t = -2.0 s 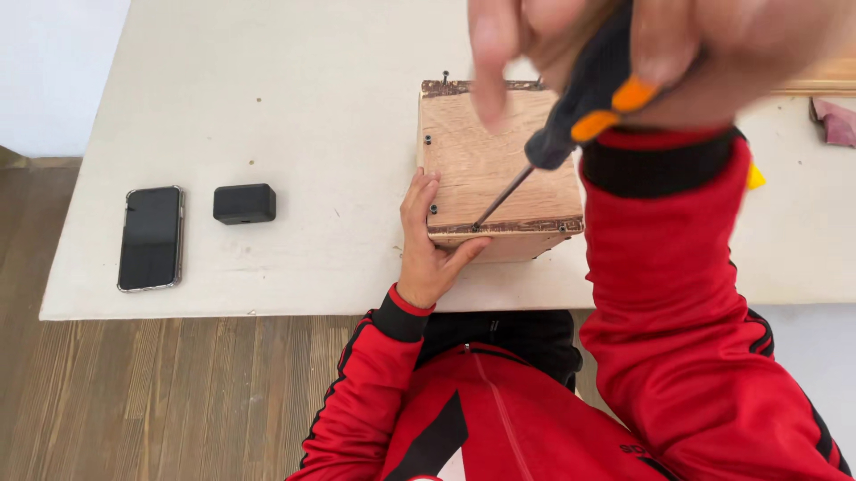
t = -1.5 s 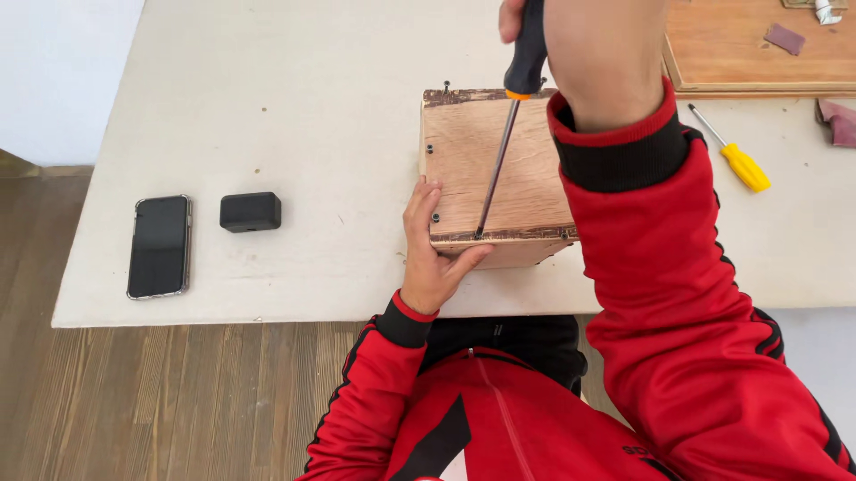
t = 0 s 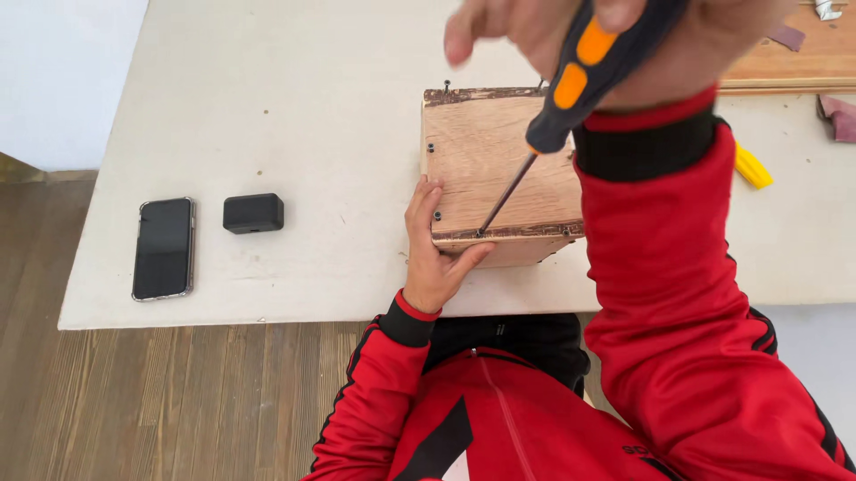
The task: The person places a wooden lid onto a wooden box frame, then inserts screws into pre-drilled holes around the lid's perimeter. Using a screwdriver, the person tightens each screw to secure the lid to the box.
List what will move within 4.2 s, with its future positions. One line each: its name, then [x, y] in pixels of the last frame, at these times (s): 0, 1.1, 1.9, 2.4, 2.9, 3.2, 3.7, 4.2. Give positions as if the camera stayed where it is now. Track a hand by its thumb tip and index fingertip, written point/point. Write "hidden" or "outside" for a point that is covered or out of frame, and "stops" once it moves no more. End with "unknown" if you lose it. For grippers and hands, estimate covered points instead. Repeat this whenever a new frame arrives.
black and orange screwdriver: [555, 123] [539, 129] [519, 133] [552, 62] [605, 88] [596, 133] [629, 62] [578, 125]
wooden box with lid: [500, 174] [497, 172] [567, 202] stops
left hand: [489, 243]/[437, 189] [488, 245]/[437, 190] [484, 250]/[423, 174] [584, 68]/[566, 74] [595, 70]/[613, 124] [564, 10]/[580, 129] [562, 134]/[580, 96] [492, 133]/[548, 142]
right hand: outside/[624, 35] outside/[581, 4] outside/[521, 23] outside/[541, 5] [609, 24]/[543, 3] [675, 60]/[595, 1] outside [607, 27]/[564, 7]

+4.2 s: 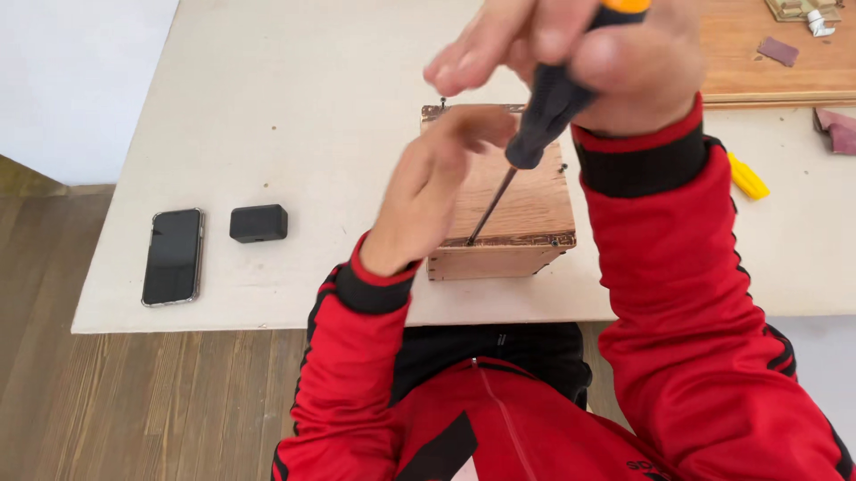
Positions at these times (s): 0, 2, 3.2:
black and orange screwdriver: [538, 131] [522, 141] hidden
left hand: [462, 139]/[523, 149] [482, 253]/[446, 210] [482, 250]/[446, 210]
right hand: [558, 43]/[519, 27] outside/[593, 46] unknown

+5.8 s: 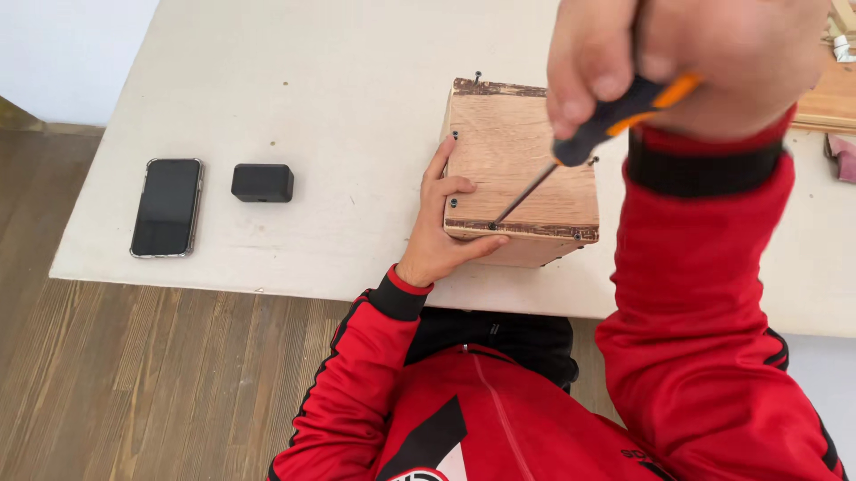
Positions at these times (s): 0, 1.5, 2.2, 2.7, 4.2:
black and orange screwdriver: [582, 143] [574, 136] [590, 149] [606, 160] [583, 151]
right hand: [667, 33]/[644, 63] outside/[715, 65] unknown

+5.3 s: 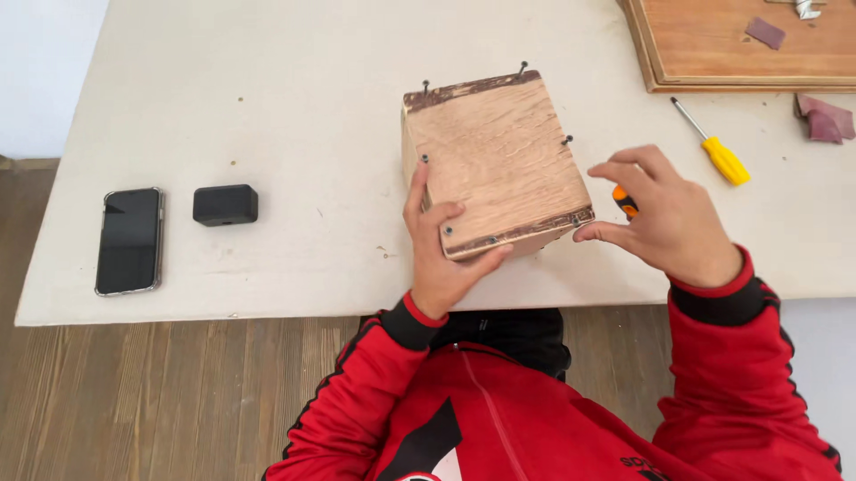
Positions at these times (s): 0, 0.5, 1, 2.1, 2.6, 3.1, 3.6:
black and orange screwdriver: [625, 200] [599, 114] [600, 127] [606, 90] [664, 109] [535, 59] [554, 33]
wooden box with lid: [492, 168] [463, 153] [455, 133] [459, 114] [458, 110] stops
left hand: [507, 249]/[462, 214] [533, 256]/[501, 218] [396, 188]/[342, 147] [495, 188]/[450, 147] [492, 195]/[450, 153] stops
right hand: [576, 239]/[595, 174] [560, 137]/[577, 101] [562, 124]/[569, 105] [573, 92]/[586, 74] [816, 5]/[763, 53] outside outside

